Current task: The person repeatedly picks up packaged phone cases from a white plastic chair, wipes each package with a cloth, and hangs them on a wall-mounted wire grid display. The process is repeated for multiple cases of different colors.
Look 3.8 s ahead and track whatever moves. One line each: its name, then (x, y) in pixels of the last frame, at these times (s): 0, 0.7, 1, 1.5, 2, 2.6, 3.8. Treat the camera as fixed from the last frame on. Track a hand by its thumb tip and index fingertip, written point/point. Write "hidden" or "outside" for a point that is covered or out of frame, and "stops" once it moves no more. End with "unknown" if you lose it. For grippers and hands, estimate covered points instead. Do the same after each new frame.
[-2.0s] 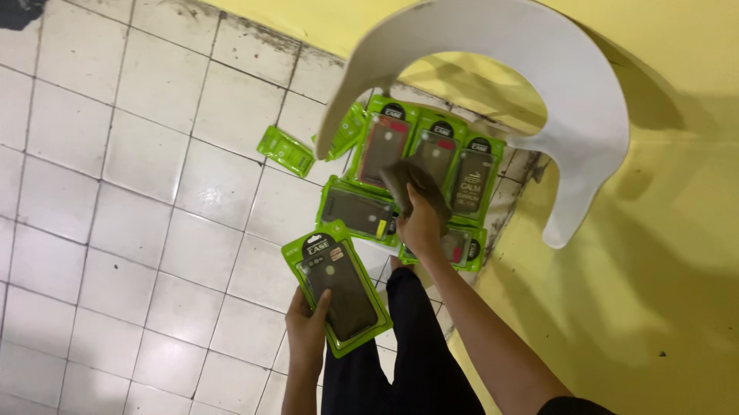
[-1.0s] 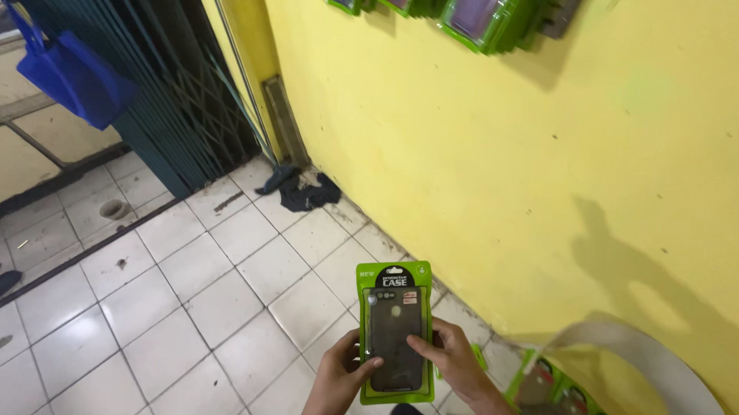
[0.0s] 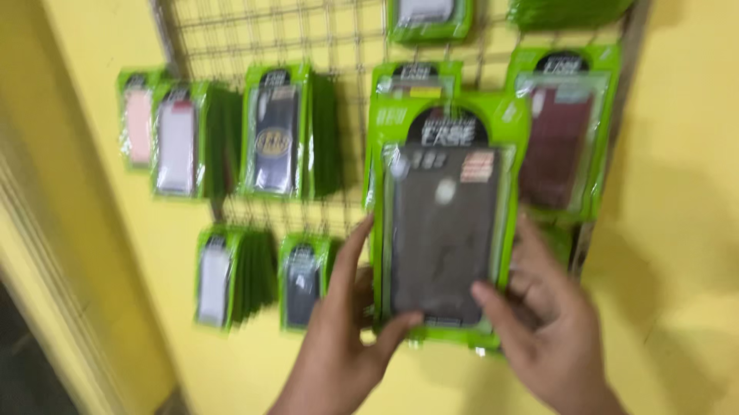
black phone case in green package: (442, 219) outside outside outside hidden hidden hidden
left hand: (415, 326)/(362, 227) outside (424, 24)/outside (401, 16)/outside (540, 368)/(536, 322) outside outside
right hand: (485, 297)/(526, 218) outside outside (454, 19)/outside (658, 384)/(650, 323) outside outside

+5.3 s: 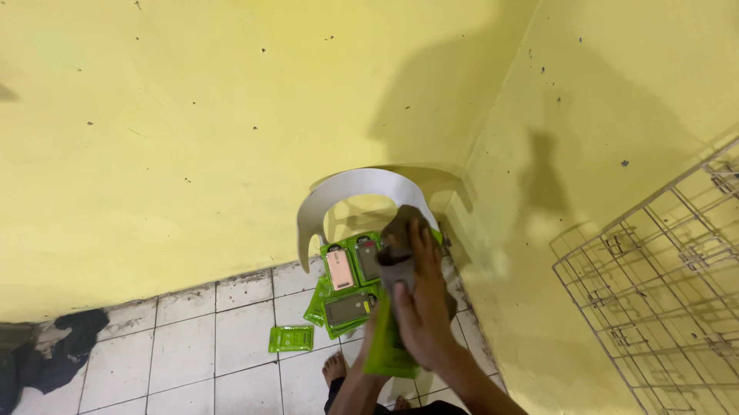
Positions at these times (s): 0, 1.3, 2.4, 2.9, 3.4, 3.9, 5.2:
red-edged phone case in green package: (390, 317) (337, 296) (329, 374) (335, 393) outside outside outside
gray-brown cloth: (404, 254) (390, 318) (360, 311) (350, 293) (334, 286) stops
left hand: (380, 289)/(402, 275) (319, 296)/(294, 281) (306, 384)/(321, 368) (309, 405)/(326, 387) outside outside outside
right hand: (405, 291)/(419, 246) (374, 326)/(376, 323) (374, 318)/(366, 302) (372, 325)/(372, 317) (271, 396)/(273, 395) outside outside

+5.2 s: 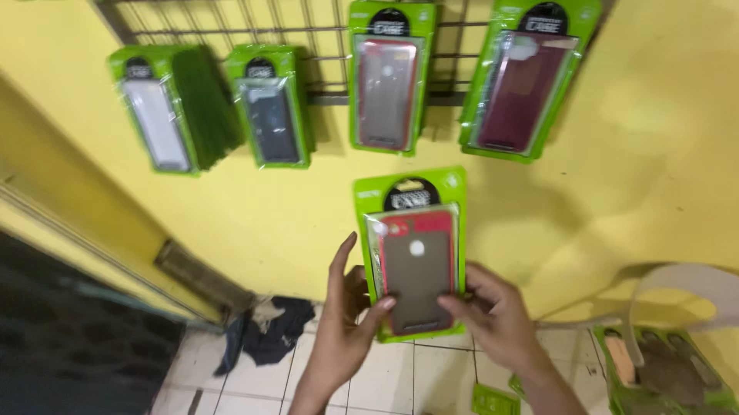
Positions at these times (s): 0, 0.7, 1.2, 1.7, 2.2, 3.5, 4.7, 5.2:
red-edged phone case in green package: (413, 256) outside hidden hidden hidden hidden hidden hidden
gray-brown cloth: (667, 369) (667, 369) (667, 369) (667, 369) (667, 369) (667, 369) (699, 387) (696, 376)
left hand: (391, 305)/(350, 241) outside outside unknown

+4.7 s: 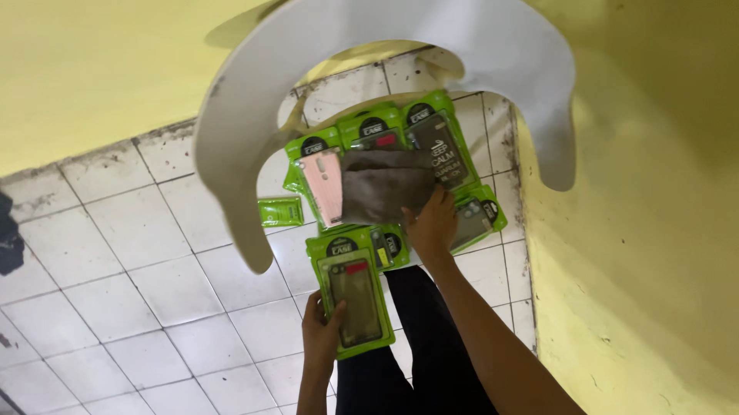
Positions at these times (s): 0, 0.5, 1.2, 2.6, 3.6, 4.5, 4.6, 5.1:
gray phone case with red label in green package: (352, 295) (335, 311) (328, 403) outside (271, 355) (352, 336) (333, 352) outside
gray-brown cloth: (387, 186) (380, 175) outside hidden (423, 325) (382, 194) stops
left hand: (344, 303)/(332, 290) (322, 322)/(317, 308) outside/(308, 392) outside (235, 379)/(244, 357) (331, 331)/(330, 324) (310, 350)/(308, 337) outside
right hand: (405, 207)/(440, 185) (403, 198)/(414, 194) outside unknown

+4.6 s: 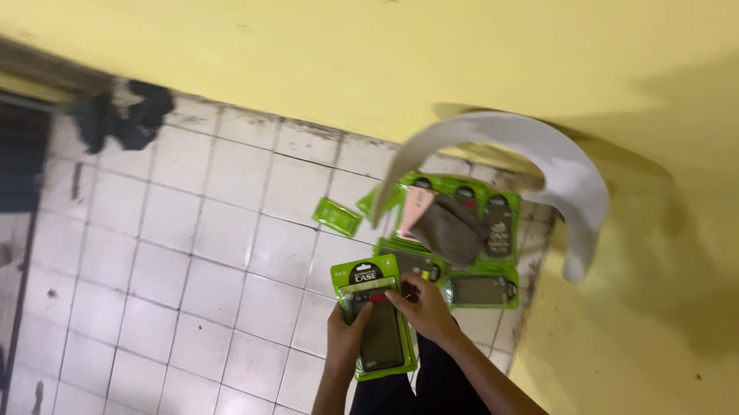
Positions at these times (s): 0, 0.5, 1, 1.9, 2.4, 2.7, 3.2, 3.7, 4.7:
gray phone case with red label in green package: (374, 319) (171, 382) outside hidden hidden hidden hidden hidden hidden
left hand: (370, 306)/(367, 300) (155, 356)/(166, 345) outside unknown
right hand: (389, 295)/(393, 292) (163, 354)/(170, 340) outside unknown

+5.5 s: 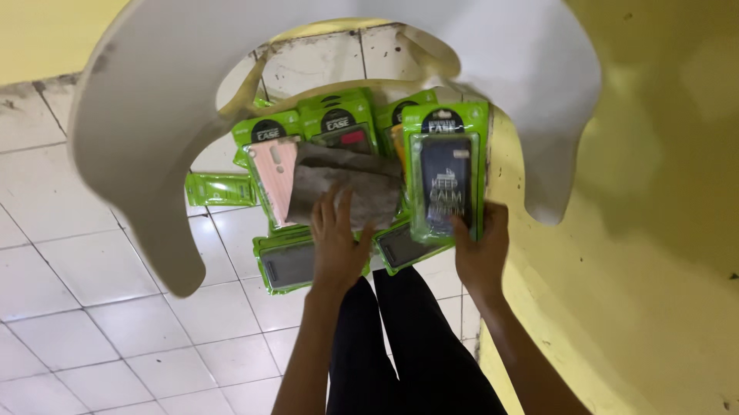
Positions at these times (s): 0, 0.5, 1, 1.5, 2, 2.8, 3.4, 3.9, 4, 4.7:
Keep Calm phone case in green package: (445, 176) (212, 312) outside outside hidden hidden hidden outside outside (307, 325)
gray-brown cloth: (344, 184) (282, 160) (325, 152) outside hidden hidden hidden (410, 379) outside (350, 178)
left hand: (373, 225)/(351, 185) (240, 315)/(243, 302) (213, 392)/(212, 364) outside unknown
right hand: (452, 216)/(471, 204) (314, 174)/(317, 125) (345, 141)/(350, 130) outside unknown

